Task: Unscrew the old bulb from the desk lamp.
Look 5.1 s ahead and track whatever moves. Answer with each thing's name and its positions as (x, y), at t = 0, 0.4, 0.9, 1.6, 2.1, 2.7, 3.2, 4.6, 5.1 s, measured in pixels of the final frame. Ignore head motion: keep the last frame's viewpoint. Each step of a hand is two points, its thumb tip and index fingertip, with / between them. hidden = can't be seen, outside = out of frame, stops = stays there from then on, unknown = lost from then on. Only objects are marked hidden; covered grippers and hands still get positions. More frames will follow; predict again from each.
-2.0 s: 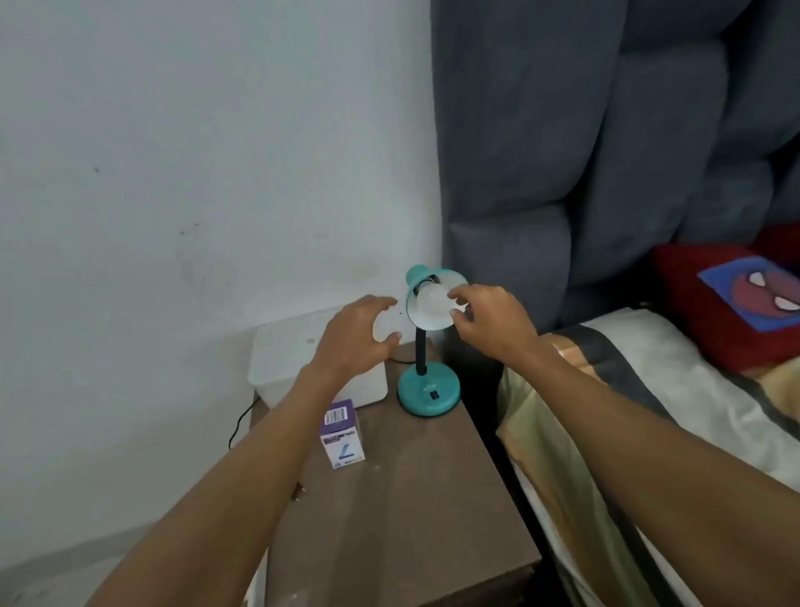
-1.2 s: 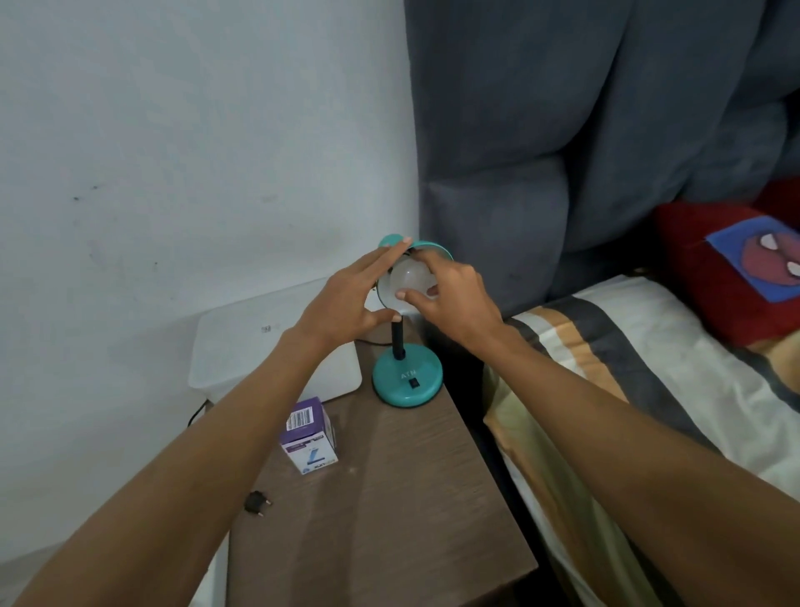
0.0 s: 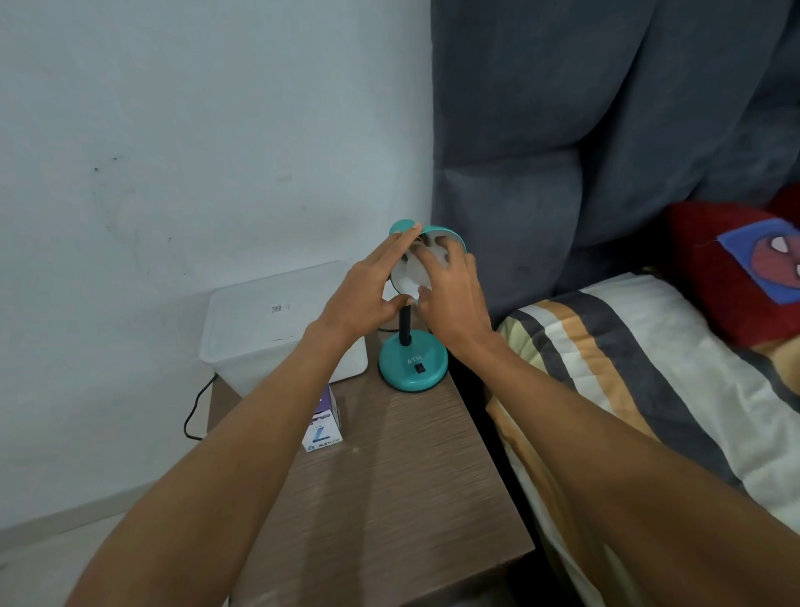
right hand: (423, 294)/(419, 242) (422, 290)/(423, 240) (412, 285)/(434, 240) (416, 297)/(429, 241) (410, 284)/(439, 241) (417, 281)/(413, 246) (426, 285)/(420, 239) (428, 287)/(428, 235) (424, 275)/(418, 249)

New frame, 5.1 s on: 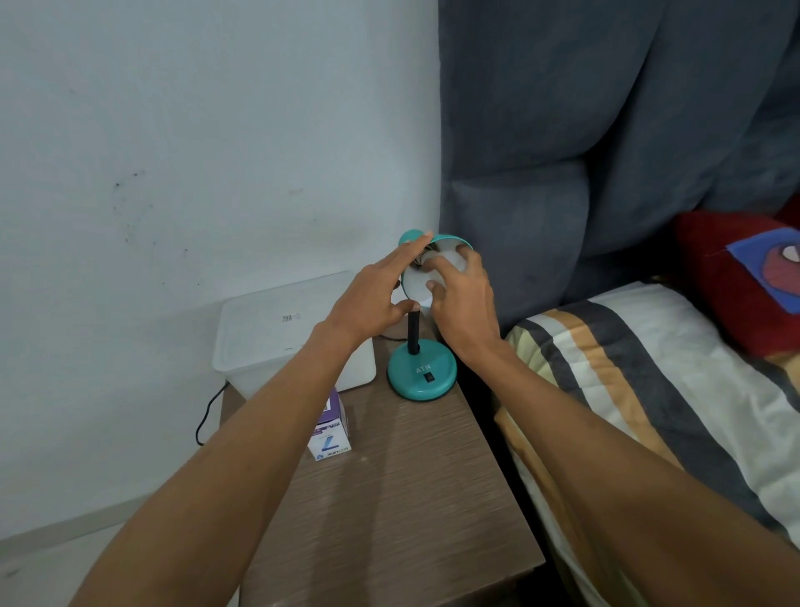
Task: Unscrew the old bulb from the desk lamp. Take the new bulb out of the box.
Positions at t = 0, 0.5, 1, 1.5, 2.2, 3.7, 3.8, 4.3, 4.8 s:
white light bulb: (432, 277) (453, 275) (348, 400) (342, 422) (351, 429) hidden hidden hidden hidden
left hand: (422, 307)/(428, 236) (421, 317)/(420, 231) (342, 398)/(311, 337) (330, 436)/(298, 388) (336, 438)/(305, 391) (333, 440)/(300, 387) stops
right hand: (433, 286)/(427, 259) (443, 291)/(464, 252) (383, 362)/(393, 313) (375, 408)/(390, 378) (380, 415)/(394, 381) (325, 410)/(323, 397) (327, 397)/(323, 386) (329, 387)/(331, 366) (318, 420)/(308, 406)

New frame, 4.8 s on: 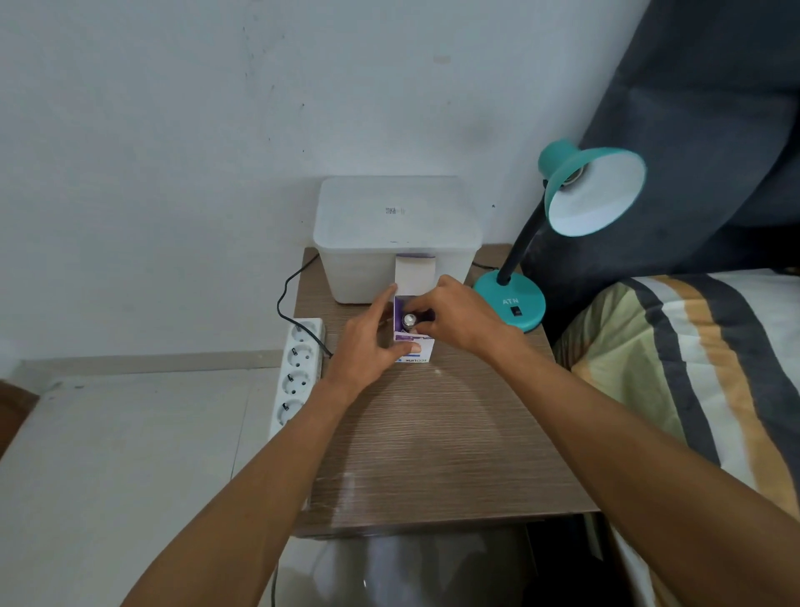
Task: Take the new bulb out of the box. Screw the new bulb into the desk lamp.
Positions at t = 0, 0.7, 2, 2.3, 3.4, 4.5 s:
white light bulb: (410, 320) (407, 298) (457, 345) (449, 348) (475, 334) (627, 202)
purple and white bulb carton: (414, 330) (410, 328) (414, 328) (413, 329) (409, 302) (481, 314)
left hand: (417, 350)/(394, 286) (418, 344)/(393, 284) (418, 348)/(398, 294) (417, 346)/(395, 293) (408, 320)/(396, 275) (573, 242)/(601, 143)
right hand: (411, 322)/(400, 306) (401, 285)/(407, 271) (426, 308)/(428, 299) (413, 318)/(422, 305) (473, 301)/(474, 289) (605, 231)/(647, 195)

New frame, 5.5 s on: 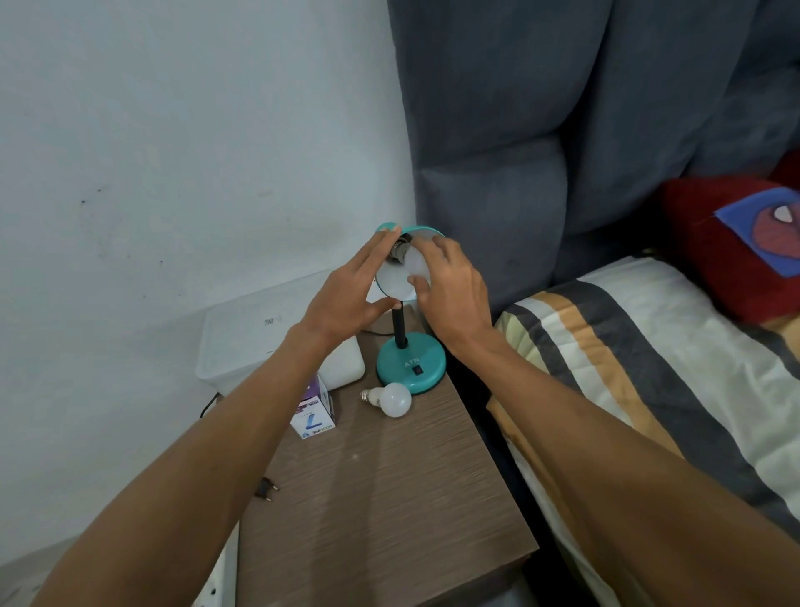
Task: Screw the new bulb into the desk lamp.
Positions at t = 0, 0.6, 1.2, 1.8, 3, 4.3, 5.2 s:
right hand: (413, 280)/(418, 242) (412, 263)/(430, 240) (414, 254)/(436, 247) (409, 265)/(435, 256) (406, 269)/(429, 249) (407, 258)/(431, 248) (394, 279)/(413, 247)

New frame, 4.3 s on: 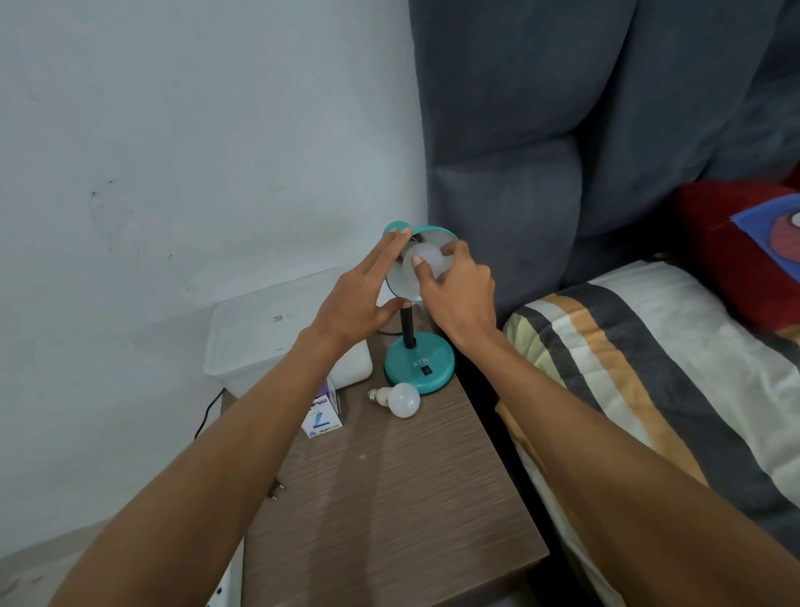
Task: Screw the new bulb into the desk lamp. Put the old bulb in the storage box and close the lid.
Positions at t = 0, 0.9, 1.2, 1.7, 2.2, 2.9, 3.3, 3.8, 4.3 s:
left hand: (412, 301)/(403, 233) (411, 300)/(403, 234) (411, 303)/(403, 234) (411, 301)/(404, 232) (410, 303)/(402, 234) (409, 303)/(404, 231) (374, 307)/(348, 239) (244, 339)/(196, 320) (258, 342)/(220, 328)
right hand: (422, 257)/(445, 248) (408, 278)/(427, 246) (423, 255)/(443, 245) (428, 253)/(450, 254) (435, 245)/(445, 265) (417, 250)/(443, 250) (364, 234)/(372, 226) (308, 308)/(327, 280) (304, 324)/(341, 299)

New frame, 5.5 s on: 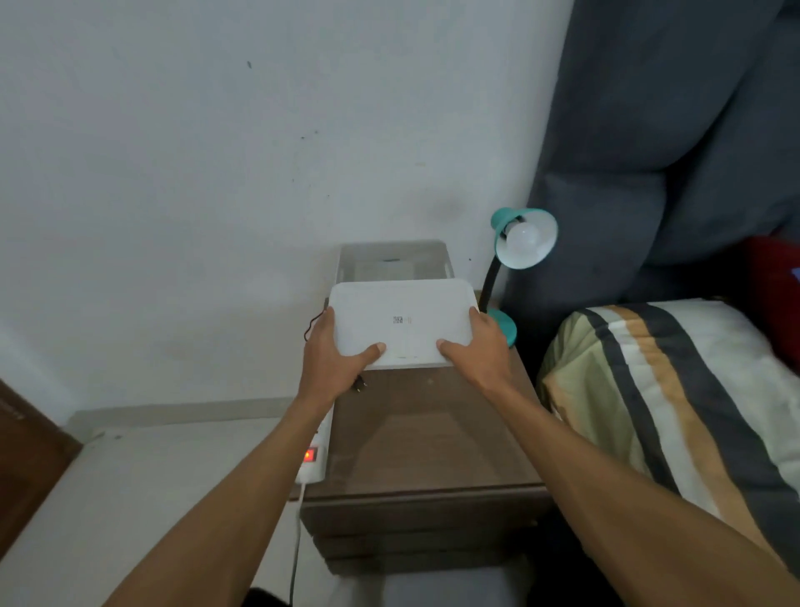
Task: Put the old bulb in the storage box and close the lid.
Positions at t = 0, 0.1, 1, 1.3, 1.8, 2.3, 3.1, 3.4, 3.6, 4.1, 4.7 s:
white light bulb: (466, 348) (466, 348) (466, 348) (466, 348) (466, 348) (462, 346) (458, 316) (427, 261) (411, 264) (400, 280) (405, 278)
white plastic storage box lid: (402, 322) (407, 350) (417, 427) stops
left hand: (382, 346)/(340, 313) (387, 375)/(335, 338) (399, 448)/(347, 412) (395, 427)/(345, 390) (364, 390)/(337, 359) (368, 303)/(323, 279) (388, 280)/(350, 264) (387, 280)/(352, 264) (387, 281)/(353, 265) (387, 278)/(352, 265) (382, 282)/(325, 256)
right hand: (440, 342)/(467, 317) (445, 370)/(477, 339) (452, 446)/(485, 412) (445, 428)/(477, 396) (421, 378)/(426, 364) (461, 347)/(474, 326) (454, 319)/(464, 303) (424, 266)/(433, 248) (409, 267)/(416, 248) (395, 278)/(405, 268) (413, 265)/(421, 254)

